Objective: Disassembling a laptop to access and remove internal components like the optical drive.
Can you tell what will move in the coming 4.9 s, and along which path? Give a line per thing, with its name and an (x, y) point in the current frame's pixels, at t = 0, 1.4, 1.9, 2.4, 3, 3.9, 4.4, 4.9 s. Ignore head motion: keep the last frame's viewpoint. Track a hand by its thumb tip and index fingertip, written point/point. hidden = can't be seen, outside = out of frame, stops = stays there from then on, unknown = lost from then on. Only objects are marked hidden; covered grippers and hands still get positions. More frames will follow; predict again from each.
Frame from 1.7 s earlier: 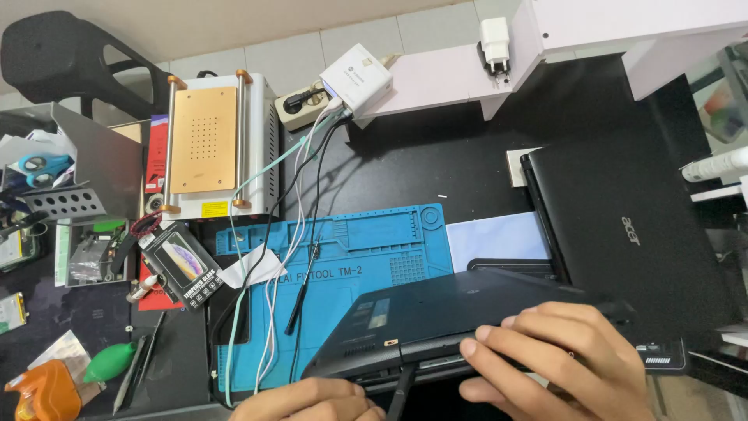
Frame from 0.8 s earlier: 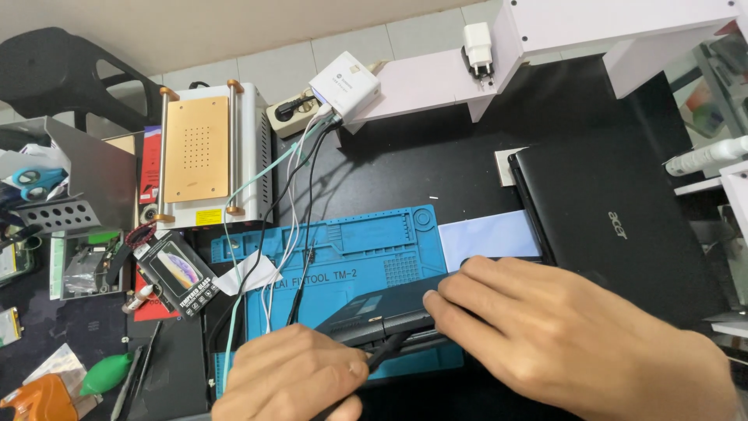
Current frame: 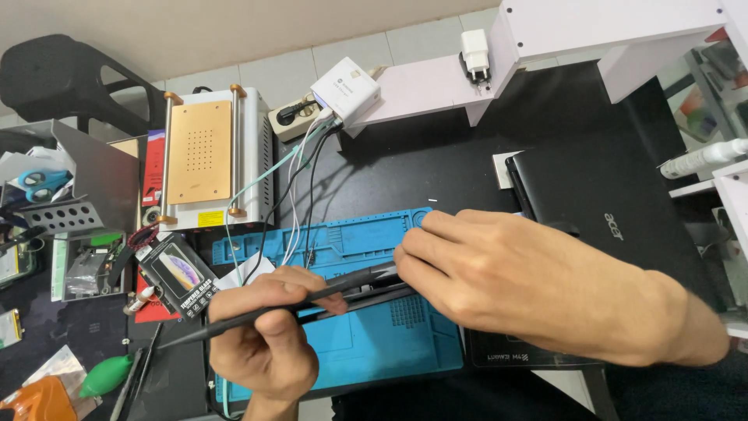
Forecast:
black laptop with vented underside: (392, 283) (387, 300) (376, 299) (415, 302) (419, 302) (419, 304) stops
black plastic pry tool: (269, 313) (342, 354) (329, 354) (381, 358) (380, 359) (384, 361) (357, 371) (352, 365)
left hand: (277, 318)/(285, 287) (349, 407)/(328, 362) (327, 387)/(315, 347) (379, 374)/(369, 366) (375, 374)/(369, 376) (379, 379)/(373, 363) (344, 391)/(341, 369) (333, 377)/(327, 387)
right hand: (469, 289)/(441, 267) (440, 304)/(406, 268) (434, 301)/(408, 271) (479, 308)/(432, 273) (482, 307)/(445, 278) (476, 310)/(443, 276) (478, 322)/(446, 282) (479, 339)/(439, 293)

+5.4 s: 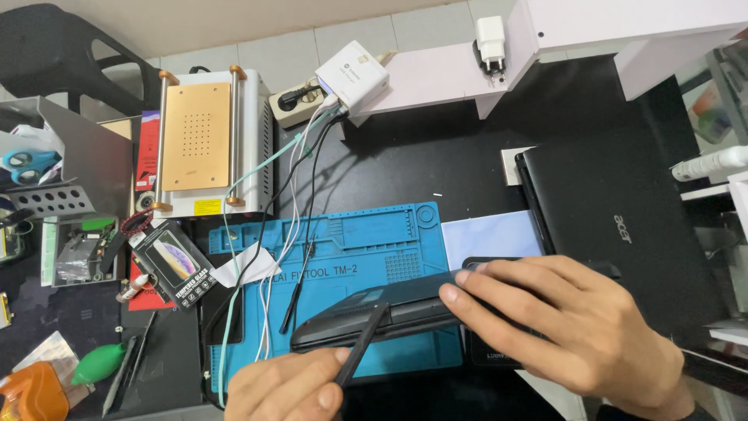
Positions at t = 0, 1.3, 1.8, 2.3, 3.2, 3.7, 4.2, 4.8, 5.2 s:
black laptop with vented underside: (432, 304) (469, 313) (476, 320) (474, 325) (464, 334) (502, 330) (523, 336) (462, 350) (472, 362)
black plastic pry tool: (354, 358) (413, 371) (415, 382) (352, 335) (379, 296) (427, 315) (505, 311) (330, 247) (322, 253)
left hand: (334, 369)/(331, 381) (402, 383)/(395, 387) (409, 402)/(397, 395) (373, 333)/(380, 344) (381, 288)/(388, 299) (447, 326)/(453, 326) (530, 332)/(532, 325) (341, 253)/(346, 227) (323, 297)/(329, 267)
right hand: (480, 328)/(449, 293) (470, 380)/(466, 362) (473, 393)/(466, 386) (486, 408)/(473, 392) (504, 382)/(557, 335) (525, 377)/(572, 305) (533, 382)/(570, 310) (571, 374)/(548, 329) (583, 404)/(548, 344)

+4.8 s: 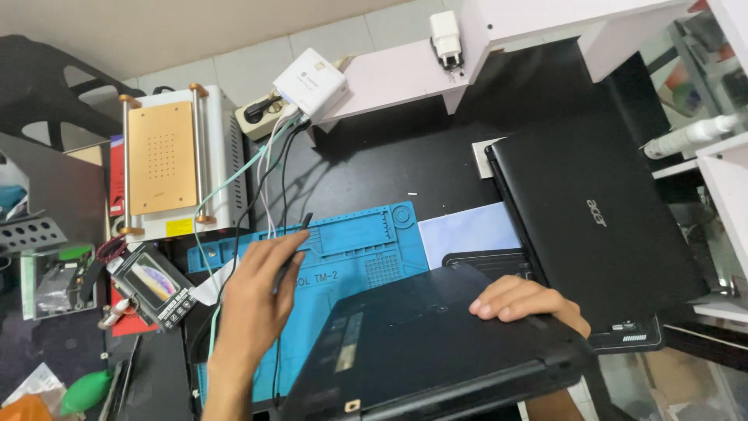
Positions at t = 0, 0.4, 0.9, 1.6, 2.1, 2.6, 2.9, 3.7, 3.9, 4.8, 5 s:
black laptop with vented underside: (427, 345) (442, 354) (455, 320) (430, 309) (401, 280) (395, 274) (393, 273) (392, 264) stops
black plastic pry tool: (290, 255) (291, 259) (289, 261) (289, 261) (289, 261) (289, 261) (289, 261) (289, 261) (289, 261) (384, 284) (406, 277)
L-shaped black access cover: (392, 345) (396, 353) (390, 282) (362, 322) (352, 304) (350, 293) (350, 292) (351, 282) stops
left hand: (301, 259)/(303, 233) (296, 303)/(299, 272) (324, 295)/(330, 283) (330, 298)/(333, 287) (316, 283)/(317, 280) (315, 281)/(301, 271) (313, 280)/(298, 269) (274, 294)/(267, 292) (287, 287)/(277, 286) (379, 292)/(375, 283) (405, 301)/(402, 288)
right hand: (530, 359)/(508, 316) (546, 386)/(514, 329) (624, 245)/(517, 275) (498, 191)/(483, 232) (479, 251)/(474, 225) (460, 240)/(476, 216) (461, 244)/(483, 217) (402, 281)/(401, 251) (421, 268)/(421, 247) (426, 265)/(424, 249) (427, 265)/(424, 250)

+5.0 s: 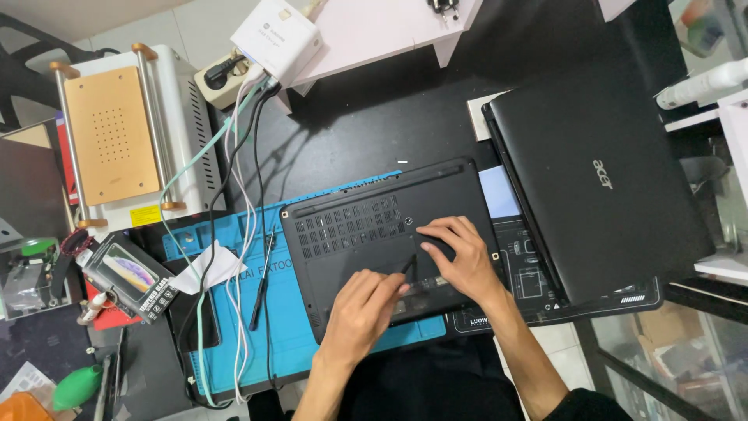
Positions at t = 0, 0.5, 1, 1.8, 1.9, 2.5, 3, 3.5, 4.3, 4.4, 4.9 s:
black plastic pry tool: (406, 268) (428, 270) (430, 272) (427, 268) (428, 268) (423, 264) (426, 264) (300, 287) (264, 274) stops
left hand: (406, 292)/(402, 280) (454, 312)/(443, 307) (456, 318)/(457, 307) (464, 315)/(458, 311) (462, 315)/(457, 311) (460, 307)/(462, 302) (461, 311)/(463, 303) (308, 287)/(308, 275) (331, 275)/(323, 252) (350, 273)/(341, 245) (397, 264)/(393, 235)
right hand: (426, 246)/(422, 231) (426, 244)/(422, 229) (426, 245)/(423, 229) (450, 235)/(446, 223) (448, 236)/(443, 222) (426, 236)/(417, 213) (421, 223)/(419, 208) (409, 239)/(405, 231) (404, 248)/(399, 232) (407, 246)/(400, 232) (428, 234)/(414, 220)

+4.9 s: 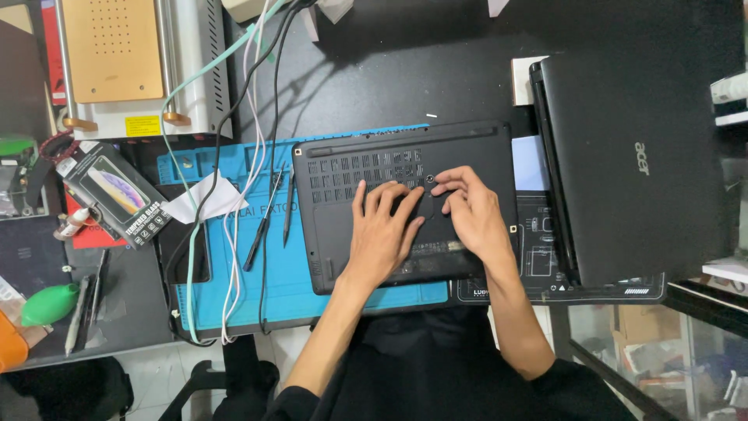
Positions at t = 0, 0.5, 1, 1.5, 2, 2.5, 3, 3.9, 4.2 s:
left hand: (420, 221)/(421, 190) (444, 210)/(423, 186) (445, 203)/(426, 186) (443, 200)/(424, 182) (436, 213)/(425, 185) (430, 193)/(423, 184) (427, 214)/(422, 188) (426, 215)/(416, 184) (432, 218)/(413, 190)
right hand: (455, 195)/(442, 179) (455, 198)/(439, 182) (455, 192)/(443, 179) (451, 194)/(439, 175) (438, 198)/(437, 178) (432, 194)/(435, 180) (425, 195)/(433, 189) (423, 199)/(434, 190) (421, 200)/(433, 191)

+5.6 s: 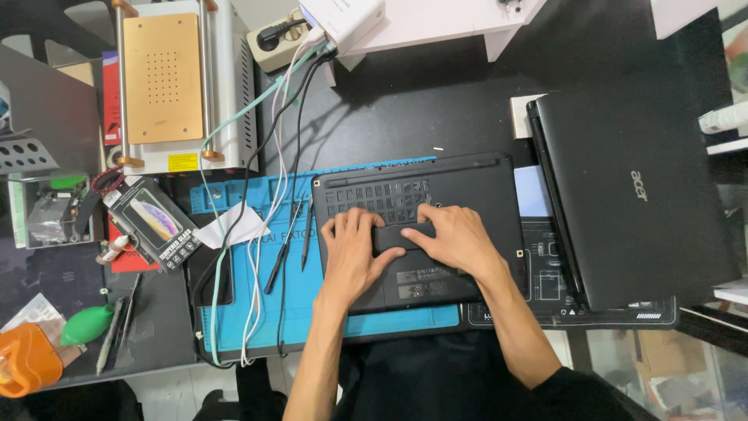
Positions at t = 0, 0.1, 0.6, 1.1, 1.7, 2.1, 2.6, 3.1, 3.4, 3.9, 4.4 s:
L-shaped black access cover: (381, 241) (380, 240) (370, 251) (338, 233) (550, 181) (666, 176) stops
black laptop with Acer logo lid: (633, 188) (633, 188) (633, 188) (633, 188) (633, 188) (633, 188) (633, 188) (641, 201) (651, 200) (663, 202) (670, 199)
left hand: (403, 252)/(380, 222) (404, 253)/(380, 224) (347, 248)/(334, 238) (307, 253)/(314, 256) (496, 181)/(499, 165) (622, 164)/(623, 148) (612, 153)/(618, 131) (576, 155)/(543, 107) (583, 152)/(553, 101) (583, 142)/(560, 99) (540, 163)/(538, 121)
right hand: (406, 234)/(427, 228) (396, 233)/(420, 228) (404, 221)/(422, 228) (406, 217)/(404, 210) (605, 232)/(640, 202) (668, 247)/(719, 232) (649, 234)/(703, 217) (567, 255)/(614, 206) (566, 254)/(614, 205) (573, 252)/(616, 201) (569, 255)/(603, 217)

